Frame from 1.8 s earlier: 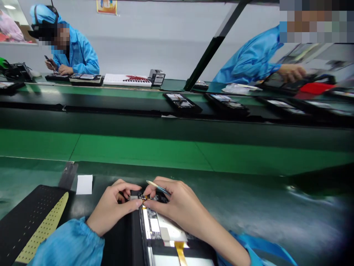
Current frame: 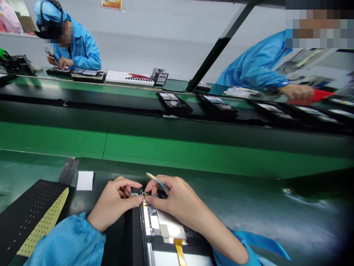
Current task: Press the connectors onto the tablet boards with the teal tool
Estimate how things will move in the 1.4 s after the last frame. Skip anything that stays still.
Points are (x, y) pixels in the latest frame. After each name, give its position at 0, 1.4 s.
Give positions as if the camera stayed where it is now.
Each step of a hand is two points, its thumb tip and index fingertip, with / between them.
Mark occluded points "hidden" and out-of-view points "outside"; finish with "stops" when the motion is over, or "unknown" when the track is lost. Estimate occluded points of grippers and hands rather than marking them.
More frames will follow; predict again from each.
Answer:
teal pry tool with pale tip: (158, 182) (163, 194)
right hand: (149, 196)/(146, 195) (164, 193)/(156, 191)

